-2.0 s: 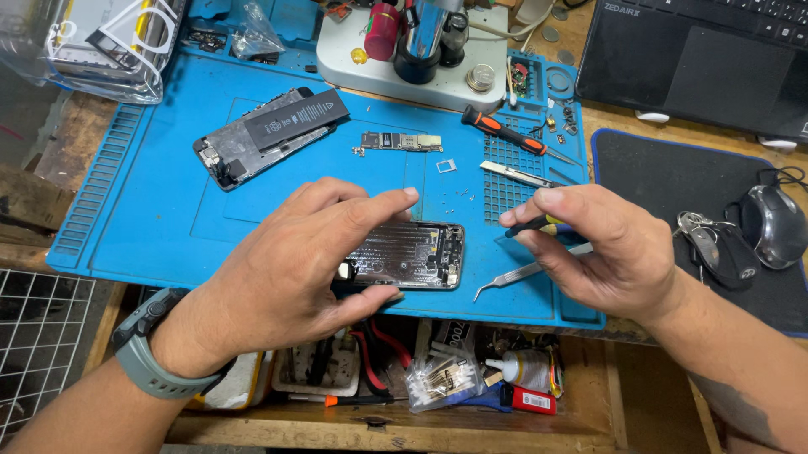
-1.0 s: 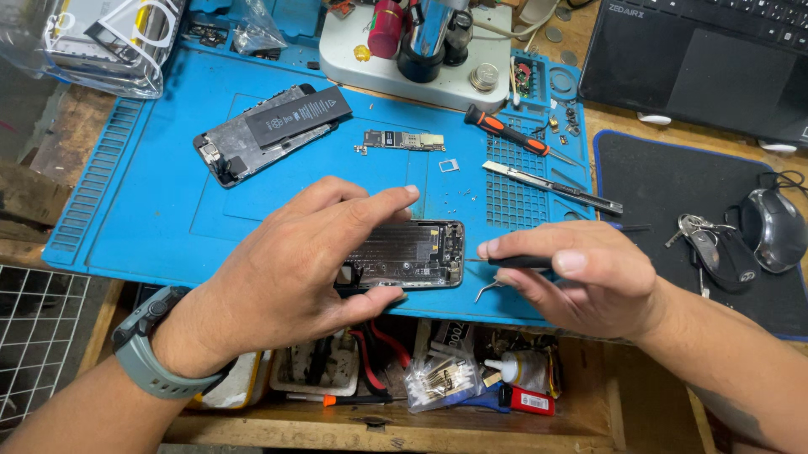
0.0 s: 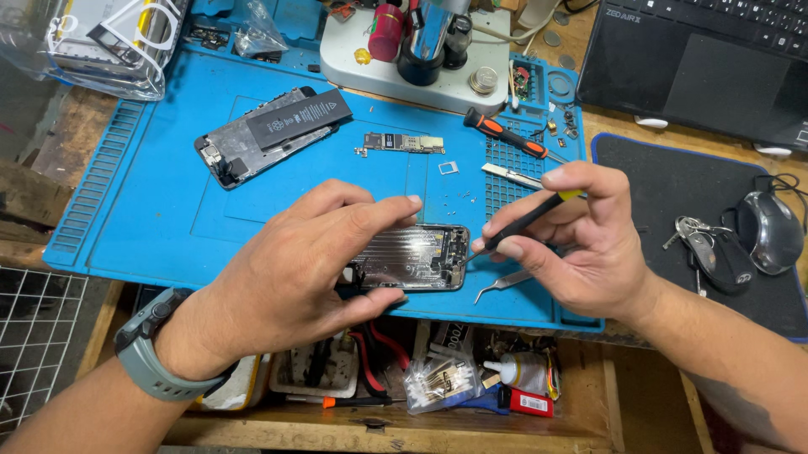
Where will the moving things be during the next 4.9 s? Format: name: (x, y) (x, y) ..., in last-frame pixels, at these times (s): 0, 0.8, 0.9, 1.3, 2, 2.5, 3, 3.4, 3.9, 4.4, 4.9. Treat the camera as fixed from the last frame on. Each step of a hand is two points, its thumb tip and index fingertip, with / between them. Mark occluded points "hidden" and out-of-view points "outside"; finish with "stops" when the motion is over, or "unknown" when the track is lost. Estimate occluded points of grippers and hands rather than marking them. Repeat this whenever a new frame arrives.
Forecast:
black screwdriver with yellow cap: (520, 223) (518, 252) (518, 258) (518, 268) (519, 266) (520, 230) (526, 233) (512, 257) (510, 264) (508, 266) (504, 257)
right hand: (514, 246)/(549, 183) (510, 266)/(557, 234) (507, 270)/(552, 243) (499, 276)/(537, 272) (500, 271)/(538, 268) (516, 249)/(553, 200) (519, 252)/(564, 201) (507, 273)/(543, 244) (499, 276)/(536, 257) (498, 279)/(531, 261) (497, 278)/(524, 247)

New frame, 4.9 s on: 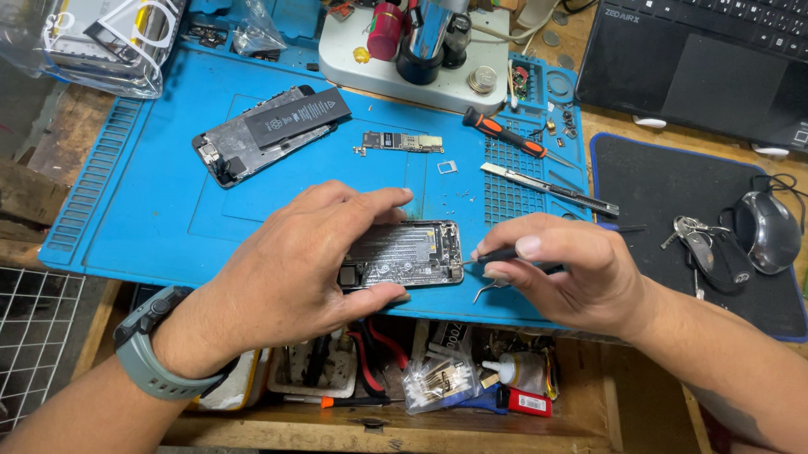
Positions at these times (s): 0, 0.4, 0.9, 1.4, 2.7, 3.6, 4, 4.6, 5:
black screwdriver with yellow cap: (505, 253) (575, 233) (513, 223) (503, 198) stops
curved metal tweezers: (495, 284) (495, 284) (495, 284) (516, 277) (529, 245) (524, 248) (527, 248) stops
right hand: (497, 275)/(524, 243) (543, 245)/(577, 216) (523, 228)/(496, 198) (519, 295)/(516, 260) (529, 268)/(501, 249) (525, 268)/(506, 254) (522, 266)/(508, 254) (527, 266)/(513, 254) (528, 262)/(501, 246)

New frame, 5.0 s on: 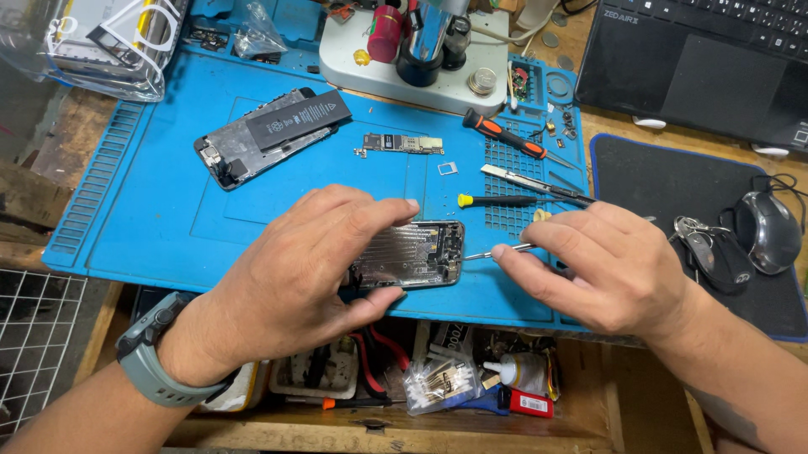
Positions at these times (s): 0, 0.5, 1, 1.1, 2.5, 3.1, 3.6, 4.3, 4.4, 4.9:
open phone rear housing: (399, 255) (401, 256) (402, 257) (402, 256) (405, 255) (405, 258) (405, 258) (405, 259) (403, 259) (390, 274)
curved metal tweezers: (528, 246) (530, 238) (530, 242) (530, 242) (516, 241) (515, 245) (510, 243) (520, 243) (520, 244) (498, 226)
left hand: (396, 296)/(412, 207) (396, 295)/(413, 209) (395, 295)/(418, 211) (394, 294)/(418, 212) (398, 296)/(418, 211) (397, 295)/(421, 215) (395, 297)/(422, 217) (397, 297)/(422, 215) (397, 296)/(418, 213) (366, 336)/(378, 256)
right hand: (528, 265)/(500, 248) (523, 257)/(500, 241) (529, 263)/(497, 245) (532, 264)/(498, 246) (521, 260)/(496, 246) (520, 255)/(490, 243) (513, 258)/(488, 245) (515, 260)/(489, 245) (516, 262)/(490, 247) (507, 227)/(507, 212)

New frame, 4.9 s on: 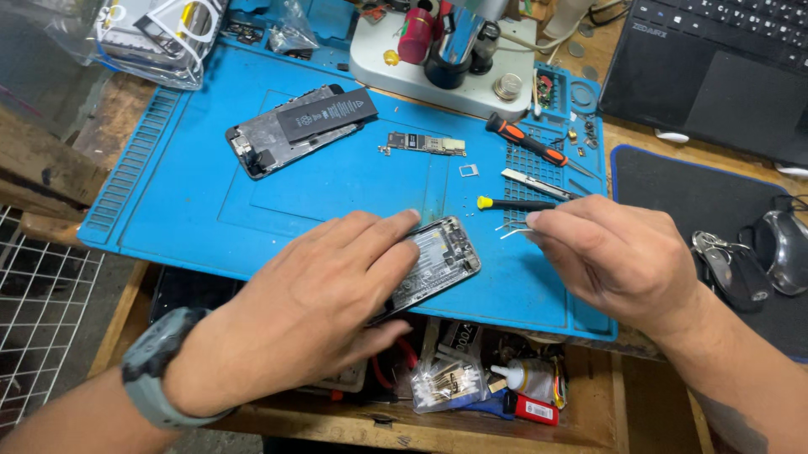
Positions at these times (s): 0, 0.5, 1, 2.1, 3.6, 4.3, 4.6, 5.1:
open phone rear housing: (417, 270) (450, 307) (478, 322) (495, 308) stops
curved metal tweezers: (525, 230) (523, 226) (522, 230) (529, 247) stops
left hand: (390, 329)/(407, 252) (397, 355)/(419, 328) (443, 354)/(459, 328) (493, 349)/(496, 312) stops
right hand: (533, 231)/(535, 216) (546, 233)/(538, 214) (537, 243)/(538, 227) (535, 278)/(505, 249) (520, 267)/(500, 252) (521, 263)/(500, 248) (531, 269)/(504, 248) (526, 271)/(502, 251)

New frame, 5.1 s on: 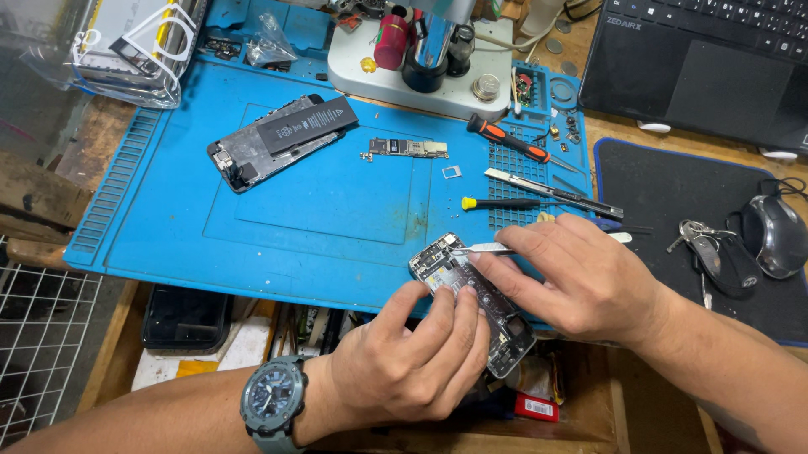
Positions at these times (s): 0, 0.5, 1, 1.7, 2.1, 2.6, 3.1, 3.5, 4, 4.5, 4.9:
left hand: (470, 347)/(471, 308) (469, 347)/(470, 305) (470, 345)/(470, 307) (468, 347)/(468, 305) (468, 348)/(470, 307) (468, 347)/(470, 307) (465, 345)/(469, 307) (465, 346)/(469, 304) (459, 358)/(462, 317) (452, 366)/(462, 323) (451, 364)/(463, 324)
right hand: (504, 268)/(478, 250) (501, 261)/(479, 250) (505, 268)/(479, 251) (498, 262)/(474, 250) (497, 262)/(473, 249) (508, 275)/(482, 241) (500, 268)/(480, 241) (501, 265)/(480, 240) (519, 255)/(510, 236) (520, 262)/(525, 248) (516, 265)/(522, 248)

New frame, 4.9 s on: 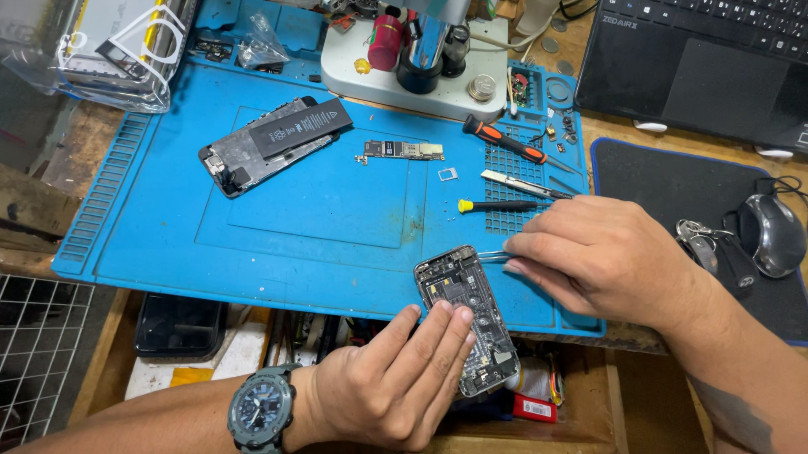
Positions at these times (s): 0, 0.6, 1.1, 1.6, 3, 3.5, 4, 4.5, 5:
black screwdriver with yellow cap: (502, 206) (490, 206) (518, 228) (497, 228) (474, 241) (474, 239) (478, 243) stops
curved metal tweezers: (505, 255) (532, 254) (532, 254) (532, 254) (532, 254) (532, 254) (532, 254) (532, 254) hidden
right hand: (512, 267)/(518, 250) (503, 221)/(493, 199) (514, 243)/(552, 180) (495, 245)/(519, 195) (471, 253)/(485, 220) (471, 241)/(482, 220) (478, 244)/(494, 215) (484, 238)/(493, 208) (474, 247)/(489, 208)

